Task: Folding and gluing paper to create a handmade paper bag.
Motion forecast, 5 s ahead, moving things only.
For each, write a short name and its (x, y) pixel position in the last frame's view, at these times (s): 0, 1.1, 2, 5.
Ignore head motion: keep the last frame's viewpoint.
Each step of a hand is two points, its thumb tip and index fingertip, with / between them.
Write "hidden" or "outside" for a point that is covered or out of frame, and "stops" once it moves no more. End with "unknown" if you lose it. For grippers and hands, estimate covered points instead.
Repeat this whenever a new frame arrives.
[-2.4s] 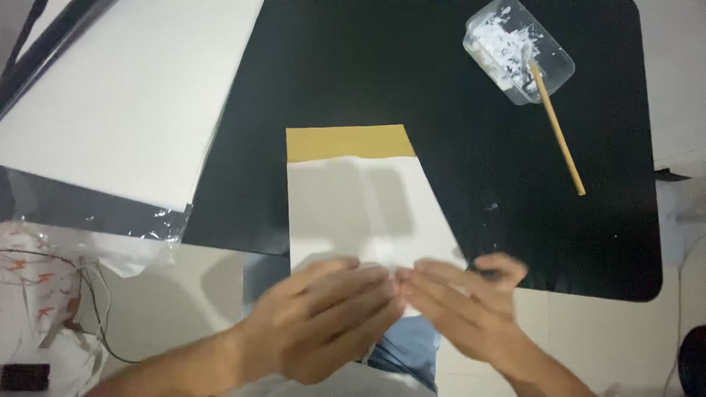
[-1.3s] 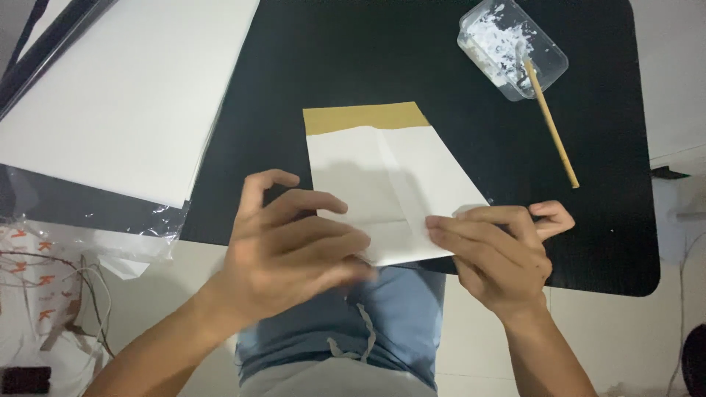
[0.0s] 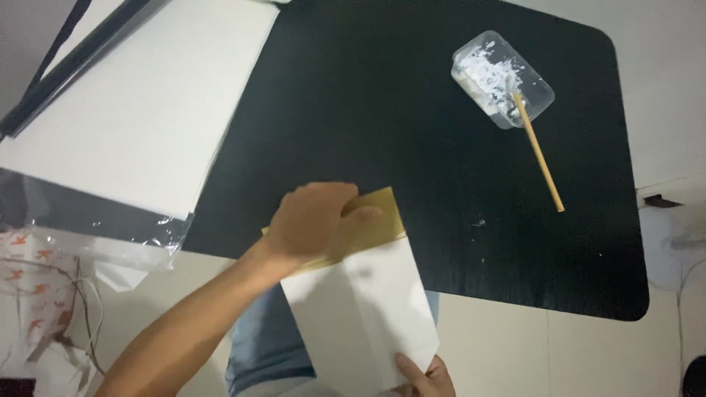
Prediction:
yellow cardboard template: (362, 226) (296, 151) (338, 174) (343, 178)
folded white paper bag: (364, 320) (364, 209) (473, 156) outside
long black ruler: (75, 61) (75, 61) (75, 61) (92, 20)
left hand: (377, 206)/(345, 224) (285, 102)/(241, 138) (314, 105)/(331, 102) (109, 29)/(104, 3)
right hand: (399, 350)/(406, 352) (420, 268)/(423, 280) (546, 202)/(542, 203) outside

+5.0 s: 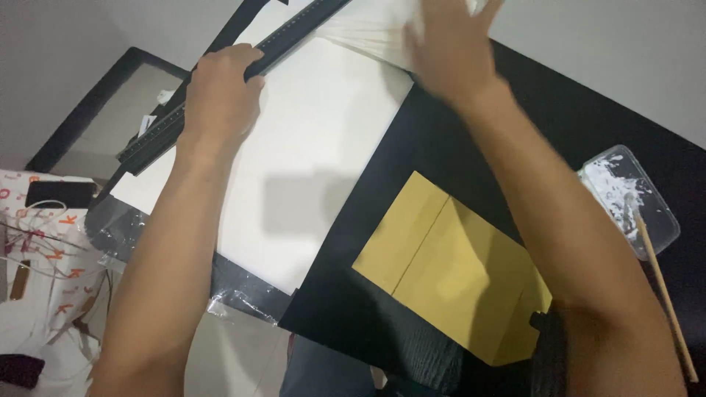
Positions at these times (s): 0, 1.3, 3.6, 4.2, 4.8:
yellow cardboard template: (458, 270) (458, 270) outside (543, 284) (566, 286)
folded white paper bag: (381, 24) (437, 52) hidden hidden hidden
white paper sheet: hidden hidden (460, 291) (446, 263) (461, 274)
long black ruler: (243, 72) (282, 135) stops
left hand: (254, 81)/(256, 54) (282, 198)/(289, 168) (464, 259)/(486, 269) (436, 290)/(434, 278) (401, 293)/(450, 295)
right hand: (410, 24)/outside (333, 219)/(325, 207) outside (606, 285)/(609, 273) (675, 311)/(646, 278)

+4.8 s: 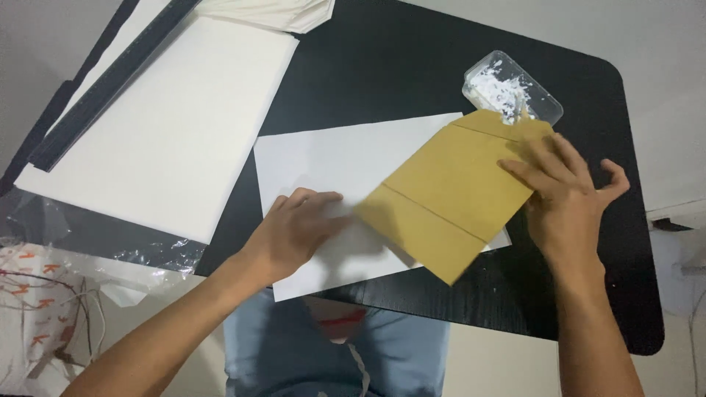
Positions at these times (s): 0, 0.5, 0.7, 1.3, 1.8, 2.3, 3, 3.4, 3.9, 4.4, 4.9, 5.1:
yellow cardboard template: (458, 193) (354, 123) (362, 93) (367, 134) (357, 166) (357, 166) (357, 166) (356, 163) (358, 170) (361, 190) stops
white paper sheet: (359, 201) (348, 200) (343, 192) (350, 196) (344, 243) (345, 245) (349, 247) (343, 244) (347, 249) (291, 233) stops
clear plastic glue container: (511, 88) (511, 88) (511, 88) (511, 88) (511, 88) (475, 91) (512, 104) stops
wooden glue stick: (525, 115) (525, 115) (525, 115) (525, 115) (525, 115) (481, 146) (524, 164) stops
left hand: (308, 230)/(352, 222) (305, 211)/(323, 215) (305, 212)/(321, 215) (313, 214)/(328, 216) (316, 211)/(328, 202) (318, 209)/(326, 200) (315, 210)/(328, 197) (320, 206)/(326, 201) (318, 201)/(326, 193) (329, 159)/(326, 142) (327, 164)/(326, 151) (315, 176)/(321, 158)
right hand: (538, 187)/(505, 162) (431, 152)/(413, 125) (420, 126)/(409, 105) (381, 182)/(385, 167) (541, 99)/(544, 110) (530, 112)/(518, 122) (611, 119)/(615, 121) (380, 204)/(380, 172) (392, 174)/(398, 151) (393, 175)/(411, 150) (398, 174)/(409, 162) (399, 177)/(413, 164)

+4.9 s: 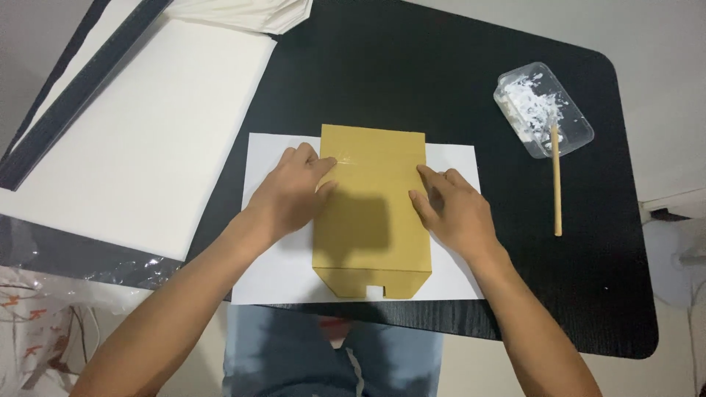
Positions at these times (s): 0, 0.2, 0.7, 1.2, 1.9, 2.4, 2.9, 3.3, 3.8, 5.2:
yellow cardboard template: (373, 211) (371, 205) (374, 189) (390, 201) (378, 180) (380, 177) stops
white paper sheet: (292, 251) (291, 254) (305, 242) (310, 246) (314, 247) (368, 269) stops
left hand: (332, 180)/(330, 164) (319, 194)/(325, 172) (290, 198)/(316, 170) (317, 195)/(334, 177) (313, 192)/(321, 163) (314, 190)/(324, 161) (315, 196)/(324, 170) (317, 194)/(323, 171) (318, 194)/(324, 168) (313, 190)/(290, 141)
right hand: (413, 191)/(424, 176) (414, 195)/(429, 179) (428, 194)/(425, 165) (453, 190)/(446, 192) (448, 198)/(434, 173) (447, 199)/(433, 179) (452, 199)/(436, 184) (452, 200)/(436, 193) stops

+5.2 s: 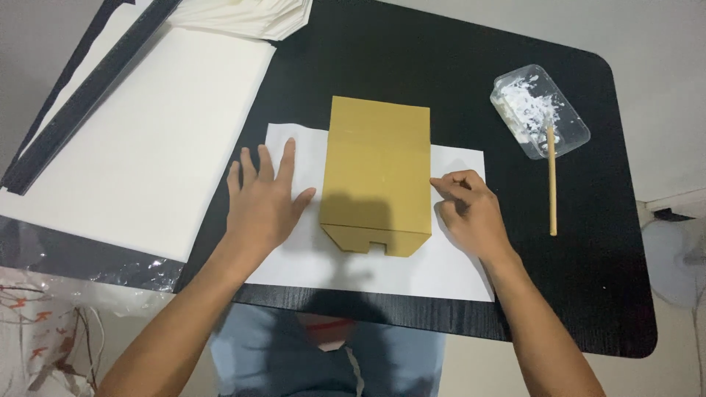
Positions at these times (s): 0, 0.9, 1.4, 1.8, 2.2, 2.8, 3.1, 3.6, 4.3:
yellow cardboard template: (378, 175) (384, 175) (380, 175) (402, 171) (403, 170) (403, 171) (402, 171) (402, 171) (381, 118)
white paper sheet: (364, 267) (370, 263) (372, 265) (375, 225) (378, 225) (380, 226) (377, 223) (377, 223) (376, 214)
left hand: (311, 192)/(288, 144) (319, 171)/(340, 149) (314, 223)/(312, 172) (350, 198)/(354, 168) (377, 197)/(377, 161) (378, 198)/(384, 163) (382, 196)/(383, 162) (382, 196)/(382, 169) (371, 195)/(382, 159)
right hand: (445, 201)/(433, 192) (445, 202)/(433, 183) (444, 200)/(433, 183) (445, 203)/(433, 184) (446, 203)/(434, 193) (454, 190)/(479, 172) (457, 201)/(482, 174) (439, 200)/(432, 193) (372, 220)/(379, 186)

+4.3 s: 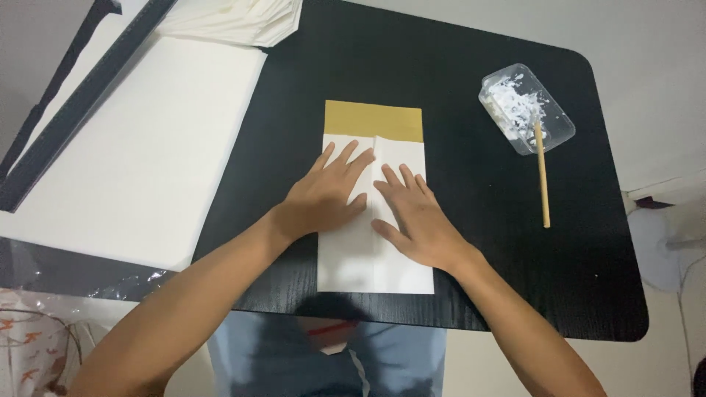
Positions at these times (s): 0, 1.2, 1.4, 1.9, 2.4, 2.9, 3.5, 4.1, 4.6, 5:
yellow cardboard template: (374, 120) (397, 165) (395, 159) (396, 163) (396, 150) (398, 151) (389, 151) (364, 167) (369, 171) (368, 173)
white paper sheet: (374, 215) (367, 204) (369, 224) (376, 222) (376, 217) (375, 212) (376, 212) (371, 223) (377, 231) (381, 234)
left hand: (368, 197)/(377, 161) (367, 198)/(374, 152) (367, 198)/(376, 156) (368, 197)/(373, 164) (369, 191)/(370, 164) (320, 251)/(336, 227) (323, 294)/(326, 274) (340, 207)/(346, 189) (346, 213)/(353, 195) (348, 212)/(355, 195)
right hand: (371, 221)/(375, 187) (339, 276)/(339, 229) (369, 231)/(378, 192) (380, 218)/(394, 181) (365, 216)/(374, 173) (365, 217)/(374, 173) (367, 220)/(368, 173) (415, 172)/(449, 138) (422, 182)/(452, 150) (446, 202)/(462, 189)

